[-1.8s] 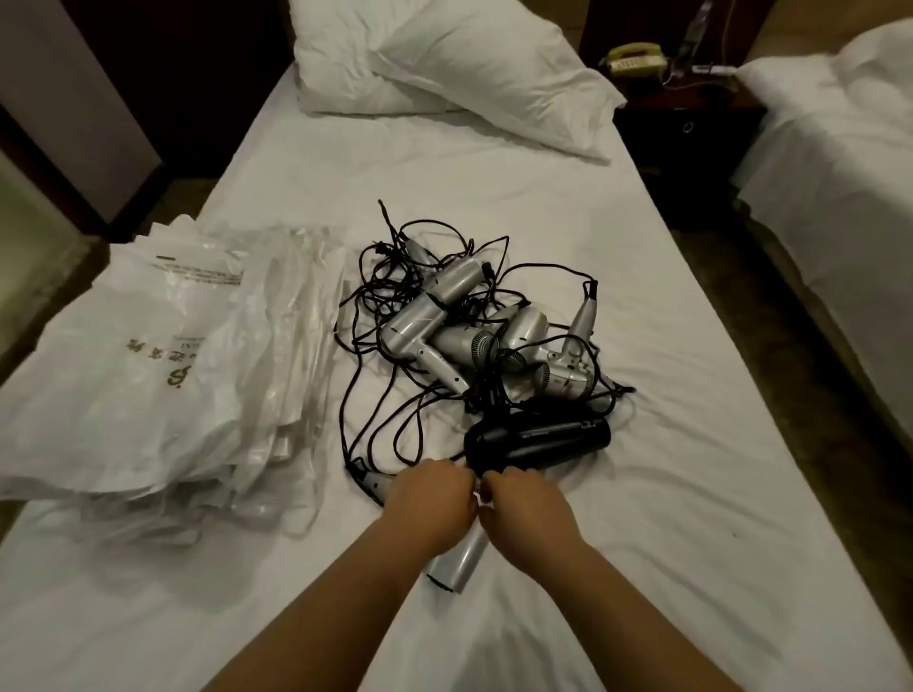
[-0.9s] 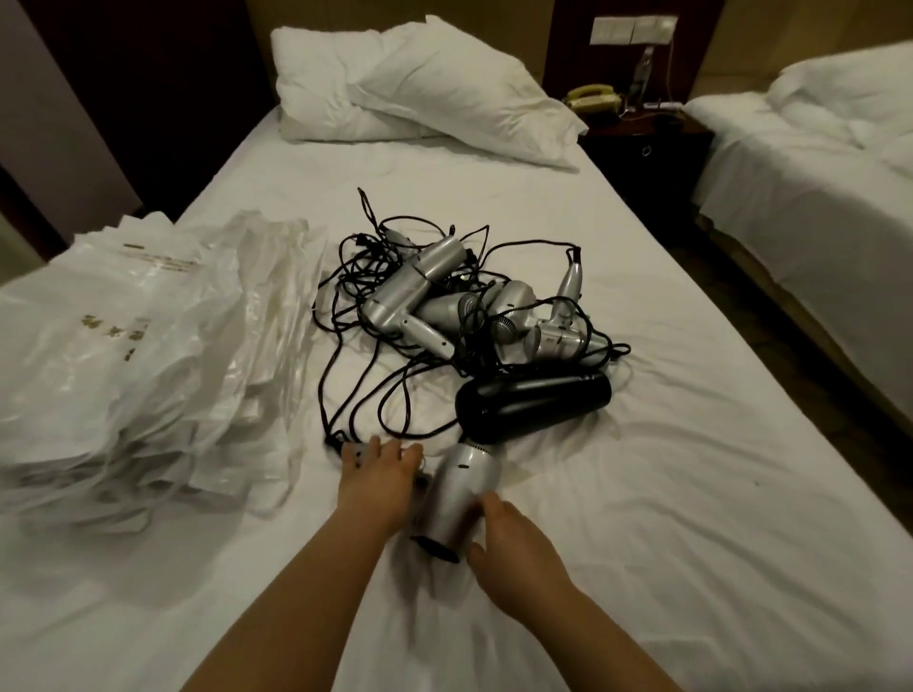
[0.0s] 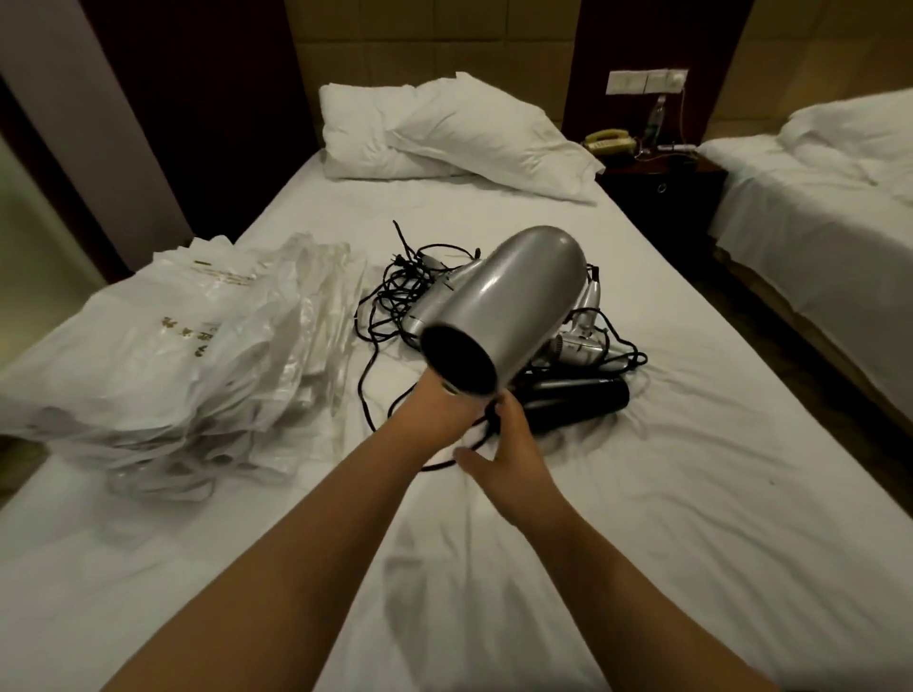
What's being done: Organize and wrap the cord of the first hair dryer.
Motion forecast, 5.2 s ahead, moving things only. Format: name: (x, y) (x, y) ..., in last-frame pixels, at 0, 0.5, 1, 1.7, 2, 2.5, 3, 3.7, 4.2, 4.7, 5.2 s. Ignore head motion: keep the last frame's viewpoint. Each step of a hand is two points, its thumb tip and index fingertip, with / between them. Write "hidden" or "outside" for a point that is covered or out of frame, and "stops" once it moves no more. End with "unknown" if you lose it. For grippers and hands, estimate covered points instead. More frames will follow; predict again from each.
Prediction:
silver hair dryer with black cord: (499, 317) (426, 281) (403, 398) (410, 469) (399, 443) (438, 478) (403, 416) (317, 310) (463, 421) (402, 277) (295, 223)
left hand: (504, 372)/(504, 377) (411, 277)/(448, 350) (416, 414)/(407, 424) (400, 550)/(406, 503) (386, 521)/(391, 460) (388, 556)/(414, 499) (375, 525)/(374, 381) (323, 384)/(293, 328) (397, 430)/(435, 384) (409, 375)/(395, 288) (333, 318)/(308, 236)
right hand: (453, 448)/(477, 384) (454, 496)/(466, 498) (475, 446)/(493, 441) (502, 478)/(499, 479) (490, 373)/(511, 391) (454, 374)/(479, 395) (471, 442)/(474, 488) (492, 395)/(528, 420) (433, 329)/(454, 331) (477, 450)/(478, 456) (500, 141)/(498, 173)

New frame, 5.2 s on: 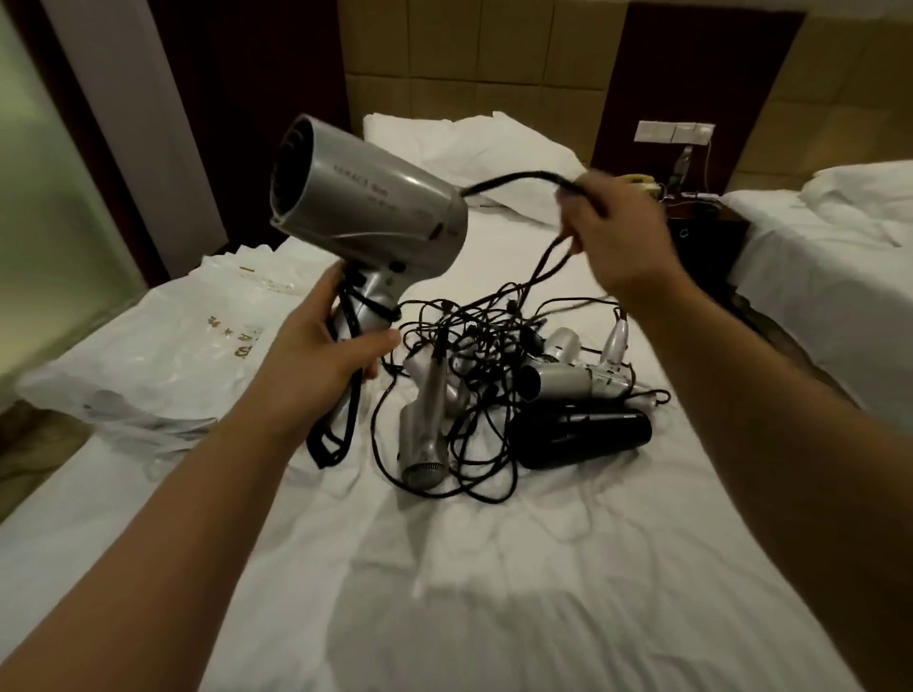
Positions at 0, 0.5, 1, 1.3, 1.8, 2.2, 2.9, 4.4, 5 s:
silver hair dryer with black cord: (374, 243) (413, 314) (422, 376) (505, 473) (465, 322) (427, 361) (537, 464) (574, 455) (369, 269)
left hand: (396, 329)/(383, 255) (434, 387)/(431, 365) (370, 433)/(375, 377) (426, 463)/(465, 411) (455, 427)/(460, 346) (382, 414)/(370, 365) (457, 498)/(483, 383) (493, 533)/(485, 430) (386, 347)/(385, 335)
right hand: (557, 186)/(552, 212) (556, 463)/(561, 479) (497, 464)/(503, 471) (476, 334)/(482, 337) (468, 416)/(466, 453) (468, 483)/(481, 519) (509, 389)/(513, 401) (497, 370)/(517, 376) (520, 453)/(522, 465)

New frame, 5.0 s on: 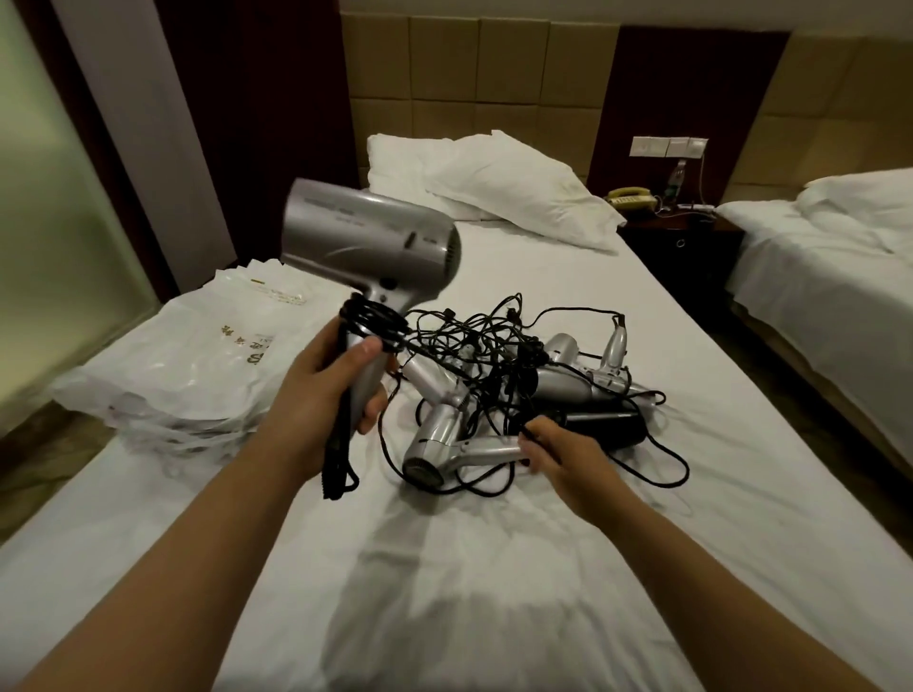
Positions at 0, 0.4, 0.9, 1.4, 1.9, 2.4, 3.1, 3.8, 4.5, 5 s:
silver hair dryer with black cord: (375, 271) (368, 269) (493, 413) (528, 420) (408, 293) (374, 296) (536, 445) (388, 254) (359, 262) (405, 279)
left hand: (390, 340)/(389, 331) (379, 326)/(373, 313) (448, 452)/(447, 375) (470, 481)/(475, 370) (400, 336)/(413, 333) (382, 341)/(346, 307) (481, 508)/(494, 416) (391, 327)/(403, 322) (363, 315)/(380, 318) (386, 329)/(422, 352)
right hand: (516, 445)/(517, 455) (520, 446)/(504, 427) (500, 368)/(496, 376) (532, 386)/(531, 395) (491, 443)/(483, 457) (509, 389)/(531, 407) (482, 355)/(492, 365) (543, 289)/(537, 315) (595, 286)/(608, 326) (430, 439)/(425, 439)

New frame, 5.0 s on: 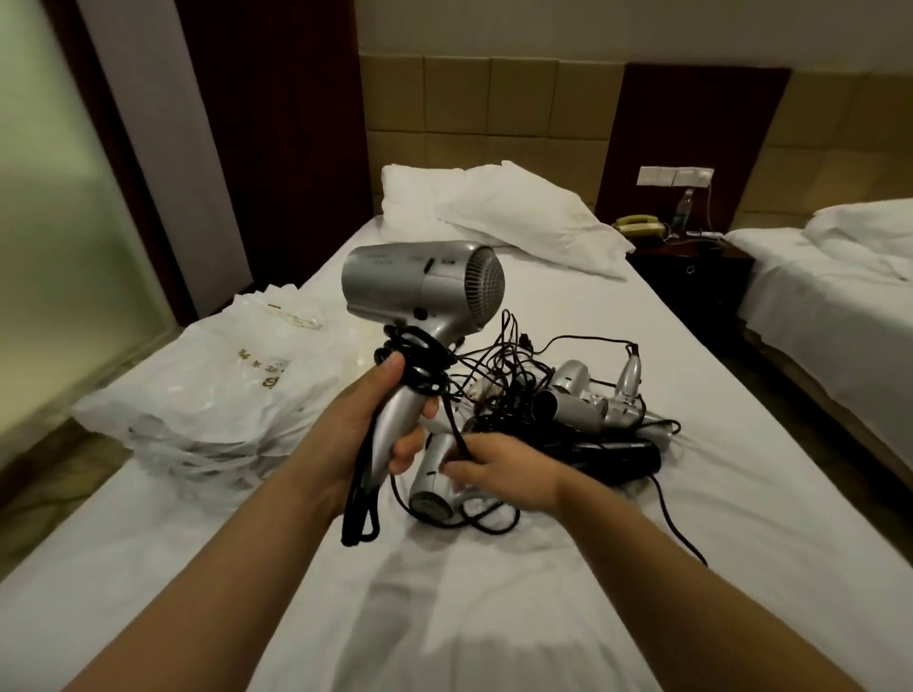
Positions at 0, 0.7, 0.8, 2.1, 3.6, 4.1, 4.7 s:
silver hair dryer with black cord: (422, 311) (489, 404) (513, 462) (387, 264) (511, 464) (594, 509) (469, 413)
left hand: (404, 359)/(437, 381) (426, 461)/(441, 406) (440, 474)/(465, 419) (381, 341)/(393, 329) (436, 484)/(451, 436) (476, 575)/(506, 442) (443, 467)/(421, 394)
right hand: (442, 467)/(437, 467) (489, 448)/(498, 461) (488, 411)/(510, 417) (596, 311)/(606, 339) (462, 382)/(504, 383) (512, 471)/(504, 473) (485, 502)/(495, 510)

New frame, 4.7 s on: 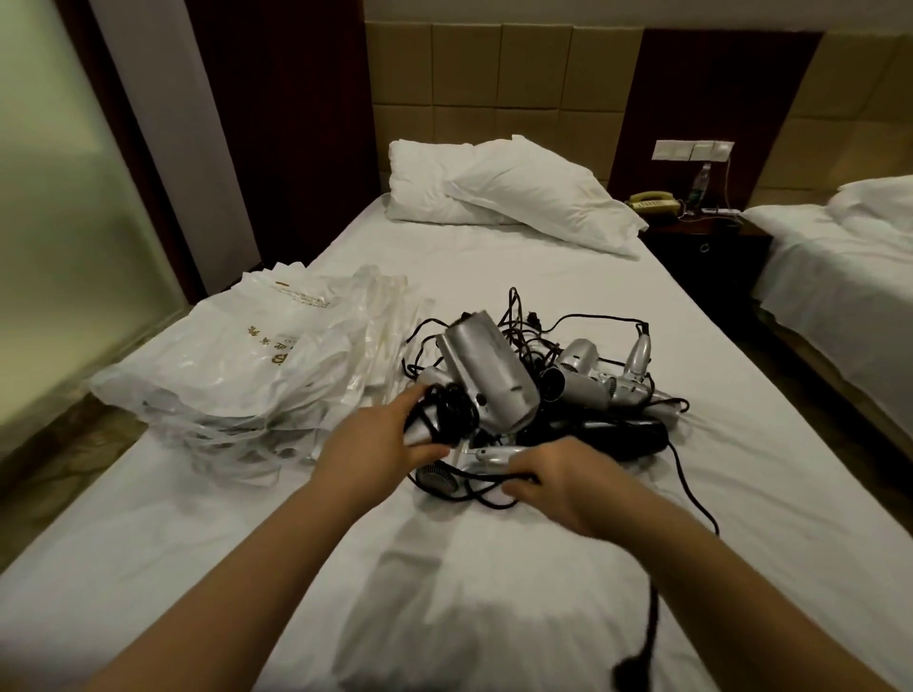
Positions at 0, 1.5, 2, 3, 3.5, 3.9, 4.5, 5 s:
silver hair dryer with black cord: (476, 388) (483, 379) (490, 477) (464, 537) (459, 500) (468, 490) (473, 512) (490, 531)
left hand: (451, 441)/(429, 369) (470, 430)/(446, 395) (495, 530)/(453, 476) (442, 560)/(444, 541) (466, 584)/(447, 532) (469, 571)/(455, 504) (439, 534)/(458, 533) (456, 609)/(479, 564)
right hand: (492, 475)/(502, 483) (518, 493)/(503, 515) (515, 529)/(502, 508) (523, 588)/(513, 565) (561, 534)/(546, 543) (518, 515)/(508, 506) (548, 567)/(531, 574) (530, 545)/(525, 552)

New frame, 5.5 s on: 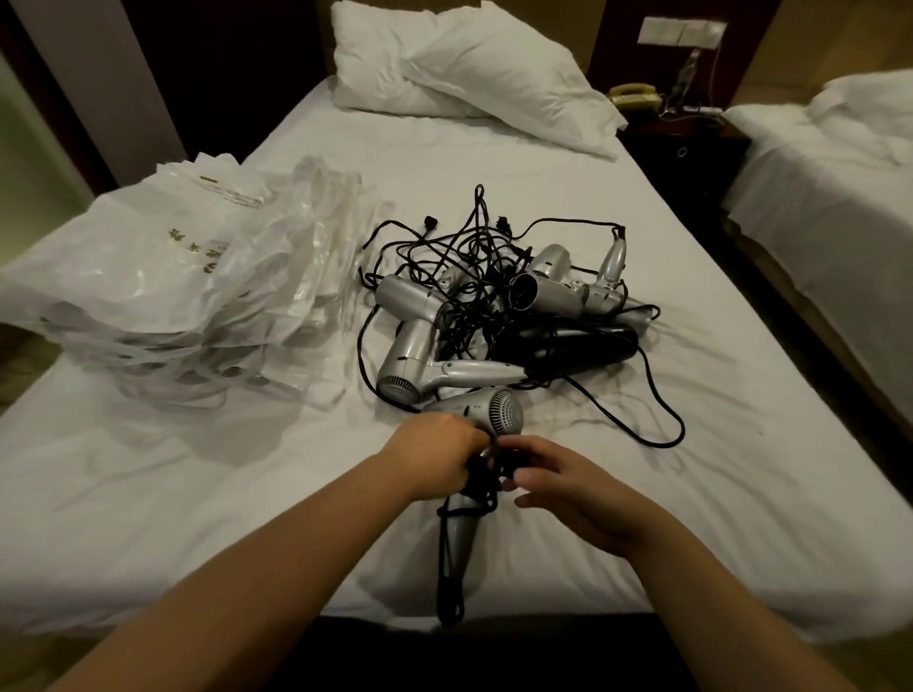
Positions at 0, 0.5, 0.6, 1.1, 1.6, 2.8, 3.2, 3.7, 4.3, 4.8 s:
silver hair dryer with black cord: (479, 449) (496, 479) (504, 484) (523, 510) (531, 513) (489, 485) (499, 445) (517, 398) (511, 368) (563, 351)
left hand: (471, 452)/(483, 447) (510, 462)/(496, 461) (509, 464)/(497, 464) (523, 452)/(520, 468) (539, 467)/(538, 458) (496, 449)/(497, 439) (498, 413)/(480, 406) (478, 439)/(478, 413) (498, 405)/(456, 372) (580, 388)/(577, 373)
right hand: (498, 481)/(487, 447) (520, 428)/(510, 430) (532, 424)/(513, 431) (542, 444)/(529, 461) (541, 464)/(547, 474) (508, 534)/(525, 510) (507, 497)/(531, 488) (516, 456)/(519, 477) (505, 425)/(510, 438) (552, 430)/(585, 400)

